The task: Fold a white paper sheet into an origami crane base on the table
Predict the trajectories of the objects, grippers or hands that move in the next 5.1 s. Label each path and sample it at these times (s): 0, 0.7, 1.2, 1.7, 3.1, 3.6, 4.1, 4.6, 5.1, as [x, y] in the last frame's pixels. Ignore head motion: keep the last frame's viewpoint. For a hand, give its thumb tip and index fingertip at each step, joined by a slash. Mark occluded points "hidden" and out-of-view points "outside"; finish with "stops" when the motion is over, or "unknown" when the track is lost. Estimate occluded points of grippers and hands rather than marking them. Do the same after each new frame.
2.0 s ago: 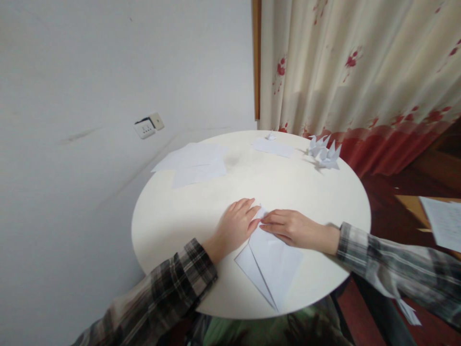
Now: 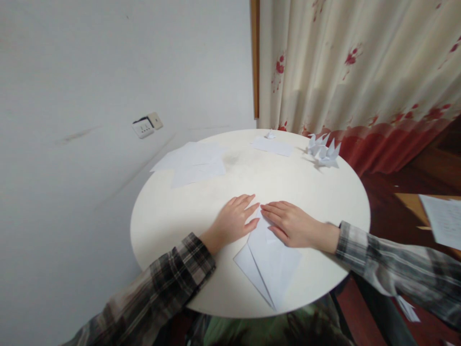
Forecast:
left hand: [257, 219]/[261, 205] [256, 219]/[260, 206] [256, 219]/[260, 206] [256, 219]/[261, 206] [257, 219]/[261, 207] [256, 219]/[260, 204] [256, 219]/[261, 202] [259, 224]/[264, 214] [258, 262]/[261, 221]
right hand: [270, 229]/[260, 216] [270, 230]/[260, 216] [270, 229]/[260, 215] [271, 229]/[260, 215] [271, 229]/[260, 217] [270, 229]/[261, 217] [271, 229]/[260, 216] [274, 228]/[261, 214] [274, 247]/[259, 212]

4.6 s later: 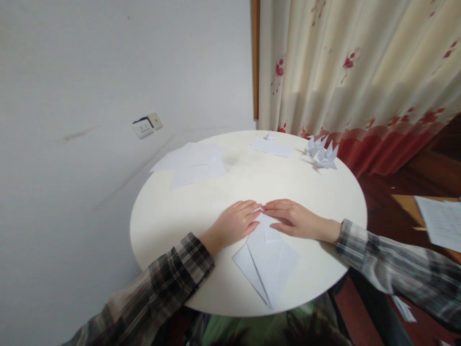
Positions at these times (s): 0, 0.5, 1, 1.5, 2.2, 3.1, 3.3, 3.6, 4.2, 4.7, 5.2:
folded white origami paper: [267, 255] [266, 254] [262, 226] [261, 229] [266, 224] [260, 221] [259, 222] [258, 219] [253, 205] [246, 199] [252, 213]
left hand: [259, 224]/[264, 214] [258, 261]/[261, 221] [259, 247]/[258, 207] [268, 251]/[265, 219] [269, 258]/[266, 228] [262, 236]/[259, 215] [261, 237]/[259, 216] [250, 231]/[260, 217] [251, 219]/[256, 216] [234, 190]/[243, 191] [241, 201]/[248, 188]
right hand: [274, 228]/[261, 214] [273, 246]/[259, 212] [271, 225]/[261, 199] [265, 217]/[253, 210] [269, 206]/[263, 195] [263, 214]/[262, 197] [266, 217]/[260, 198] [275, 193]/[273, 189] [293, 175]/[293, 170] [283, 177]/[276, 176] [264, 205]/[262, 190]

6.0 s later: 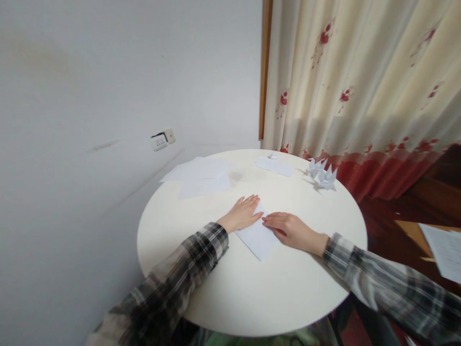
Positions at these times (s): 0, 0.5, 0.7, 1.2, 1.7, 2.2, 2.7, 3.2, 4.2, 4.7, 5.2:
folded white origami paper: [259, 233] [264, 225] [264, 227] [265, 224] [266, 222] [263, 213] [262, 218] [267, 219] [265, 221] stops
left hand: [262, 214]/[261, 200] [267, 235]/[267, 208] [262, 257]/[267, 213] [265, 223]/[270, 218] [259, 223]/[262, 230] [269, 234]/[274, 225] [269, 234]/[272, 227] [265, 228]/[271, 213] [267, 232]/[269, 219] [268, 234]/[273, 227] [270, 246]/[272, 232]
right hand: [274, 229]/[261, 227] [278, 225]/[267, 219] [276, 232]/[268, 216] [274, 245]/[266, 217] [276, 220]/[267, 217] [275, 223]/[270, 220] [274, 226]/[271, 224] [280, 218]/[281, 213] [284, 227]/[277, 227] [280, 225]/[275, 224] [273, 219]/[270, 220]

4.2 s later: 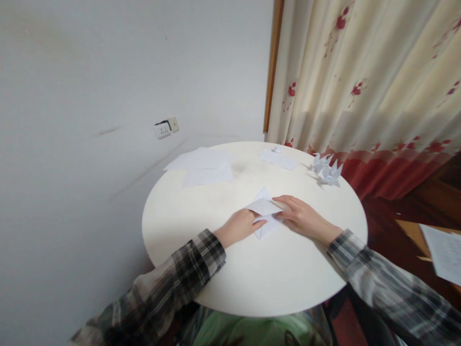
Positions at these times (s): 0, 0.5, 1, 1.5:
left hand: [265, 222]/[268, 209] [266, 223]/[272, 217] [268, 234]/[270, 221] [265, 231]/[272, 207]
right hand: [283, 217]/[276, 217] [279, 215]/[274, 214] [272, 209]/[269, 210] [273, 211]/[268, 210]

